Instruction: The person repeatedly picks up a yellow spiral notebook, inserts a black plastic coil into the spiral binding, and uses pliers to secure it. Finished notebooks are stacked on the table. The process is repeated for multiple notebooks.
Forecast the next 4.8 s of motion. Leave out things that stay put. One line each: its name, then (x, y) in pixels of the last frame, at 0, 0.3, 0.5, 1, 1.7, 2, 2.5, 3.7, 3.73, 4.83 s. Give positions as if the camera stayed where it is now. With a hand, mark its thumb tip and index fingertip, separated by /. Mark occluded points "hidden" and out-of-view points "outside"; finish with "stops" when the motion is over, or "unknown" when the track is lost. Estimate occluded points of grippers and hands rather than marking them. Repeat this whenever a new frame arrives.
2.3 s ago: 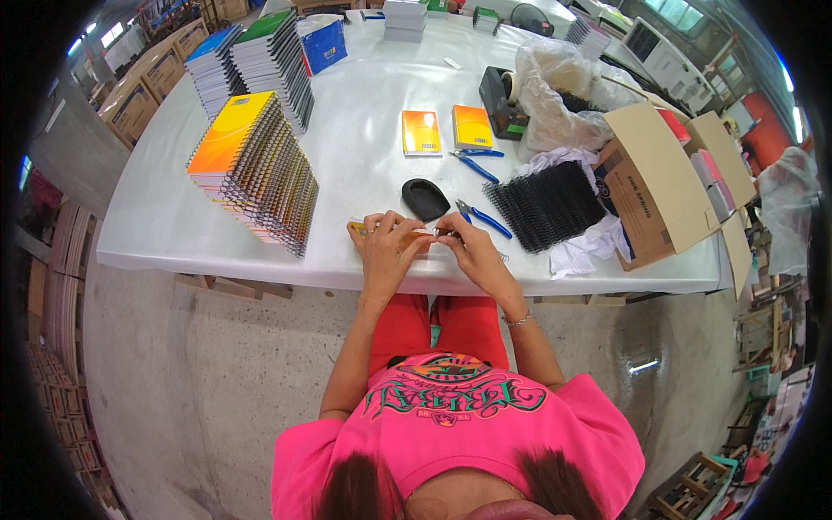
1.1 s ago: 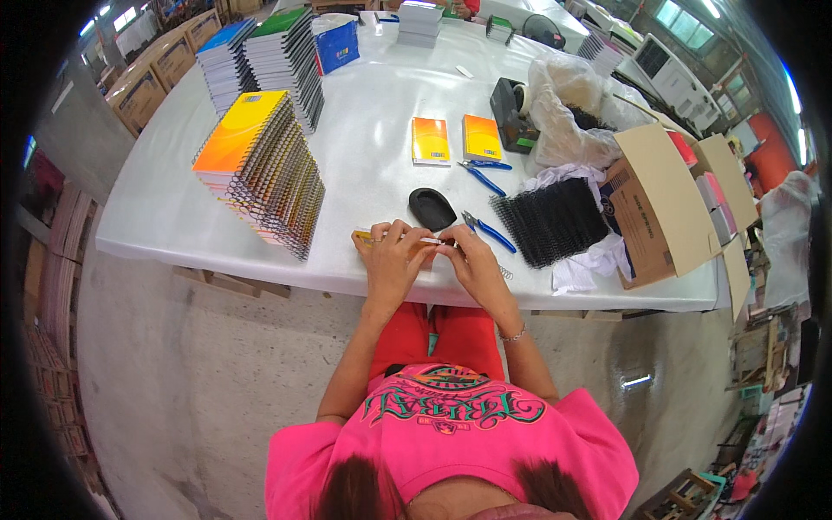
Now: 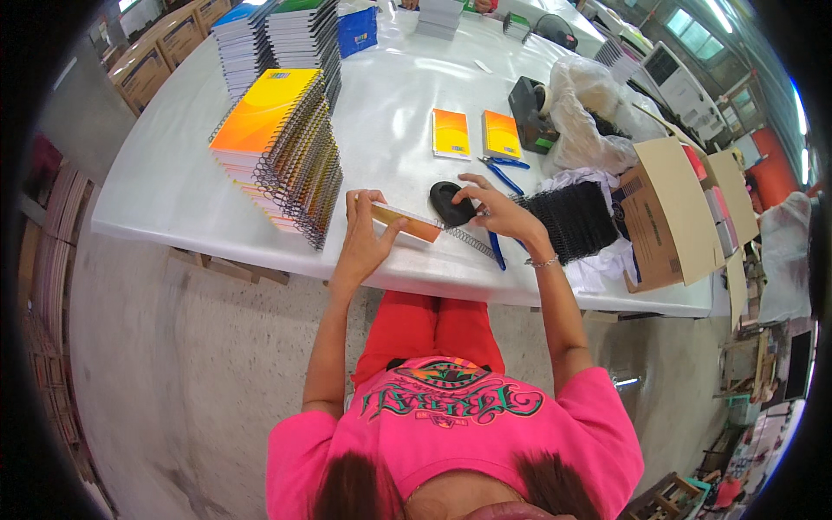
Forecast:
yellow-orange notebook: (404, 225) (399, 222) (400, 225) (400, 225) (403, 227) (402, 229) (405, 231) (408, 233) (407, 231) (435, 228)
black spiral coil: (468, 239) (463, 242) (459, 246) (459, 252) (454, 247) (439, 244) (439, 245) (431, 240) (430, 239) (443, 212)
black rubber pad: (451, 203) (439, 203) (438, 206) (444, 221) (452, 226) (456, 217) (437, 221) (425, 220) (423, 218) (447, 196)
left hand: (404, 222)/(379, 198) (408, 227)/(377, 194) (412, 231)/(380, 195) (412, 233)/(381, 196) (422, 240)/(371, 177) (421, 245)/(376, 182) (420, 244)/(382, 187) (424, 246)/(387, 188) (423, 245)/(388, 188) (408, 228)/(409, 212)
right hand: (468, 225)/(455, 202) (442, 227)/(445, 205) (448, 217)/(447, 213) (454, 229)/(456, 231) (466, 220)/(463, 232) (460, 224)/(458, 225) (450, 210)/(449, 219) (440, 206)/(439, 219) (435, 210)/(437, 219) (449, 216)/(455, 196)

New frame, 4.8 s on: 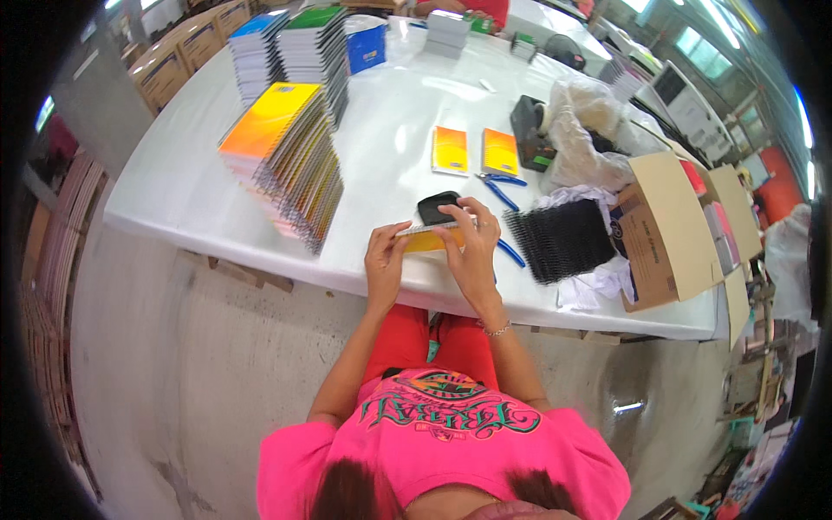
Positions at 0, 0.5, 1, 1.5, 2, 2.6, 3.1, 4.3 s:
yellow-orange notebook: (430, 239) (438, 242) (439, 240) (426, 234) (427, 230) (434, 229) (434, 230) (255, 104)
black spiral coil: (439, 225) (449, 228) (449, 226) (434, 217) (434, 213) (435, 214) (432, 216) (226, 85)
blue-handled pliers: (507, 248) (491, 246) (499, 259) (462, 247) (440, 259) (422, 263) (420, 264) (487, 252)
left hand: (405, 238)/(407, 223) (413, 241)/(411, 231) (413, 237)/(408, 227) (410, 229)/(405, 221) (410, 229)/(405, 219) (407, 237)/(405, 225) (406, 240)/(407, 226) (220, 107)/(213, 107)
right hand: (444, 228)/(450, 209) (481, 266)/(511, 241) (510, 256)/(485, 247) (468, 245)/(452, 240) (428, 273)/(441, 245) (417, 281)/(432, 247) (418, 280)/(433, 248) (494, 263)/(500, 247)

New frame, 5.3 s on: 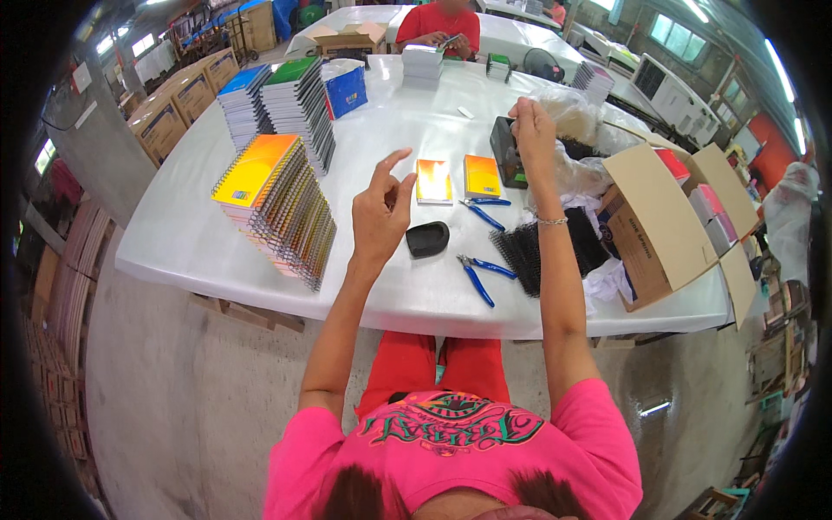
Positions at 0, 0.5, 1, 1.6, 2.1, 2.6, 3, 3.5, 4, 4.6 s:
black rubber pad: (426, 239) (426, 239) (423, 226) stops
yellow-orange notebook: (482, 175) (482, 175) (477, 176) (478, 164) (432, 256) (393, 278) (393, 278) (396, 271) (402, 270) (404, 269)
black spiral coil: hidden hidden hidden hidden hidden hidden hidden (561, 258) (496, 284) (466, 272)
left hand: (410, 184)/(405, 160) (359, 310)/(359, 302) (429, 248)/(423, 216) (420, 238)/(405, 207) (415, 254)/(417, 240) (392, 282)/(400, 268) (428, 280)/(403, 271) (434, 276)/(407, 267) (438, 273)/(412, 264) (444, 274)/(416, 259)
right hand: (520, 109)/(512, 128) (509, 264)/(506, 280) (483, 184)/(498, 186) (484, 180)/(495, 177) (475, 270)/(484, 259) (568, 257)/(577, 251) (573, 259)/(580, 255) (555, 240)/(556, 229) (482, 253)/(475, 234) (461, 270)/(448, 260)

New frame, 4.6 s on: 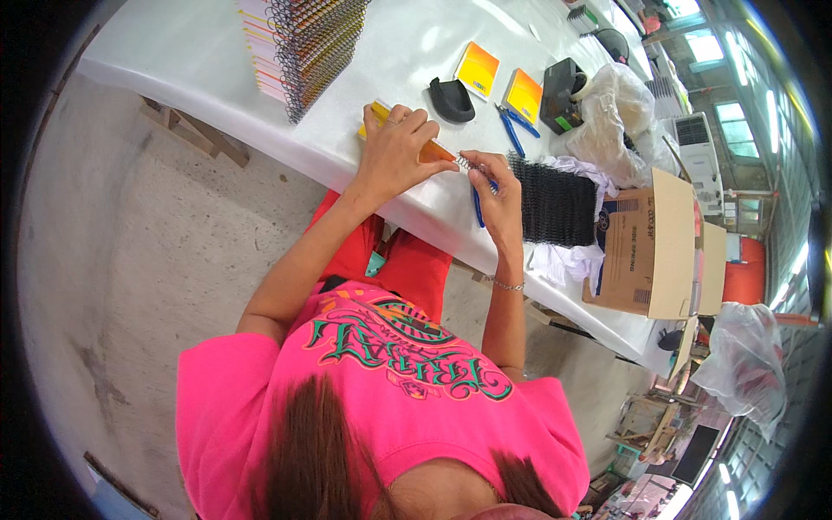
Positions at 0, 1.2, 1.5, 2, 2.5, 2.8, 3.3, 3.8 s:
black rubber pad: (451, 100) (451, 100) (453, 99) (459, 131) (449, 150) (450, 137) (447, 137) (439, 139)
yellow-orange notebook: (413, 139) (410, 142) (410, 142) (403, 134) stops
black spiral coil: (478, 177) (465, 172) (464, 183) (457, 183) (450, 195) (448, 178) (442, 182) (437, 173)
left hand: (451, 166)/(430, 135) (424, 152)/(404, 110) (422, 160)/(402, 115) (413, 151)/(397, 101) (409, 152)/(394, 102) (408, 154)/(395, 96) (410, 159)/(394, 74) (407, 157)/(396, 76)
right hand: (474, 172)/(465, 155) (464, 151)/(457, 145) (453, 120)/(455, 102) (447, 151)/(468, 145) (449, 170)/(446, 156) (447, 157)/(448, 147) (450, 157)/(449, 150) (434, 153)/(444, 145)

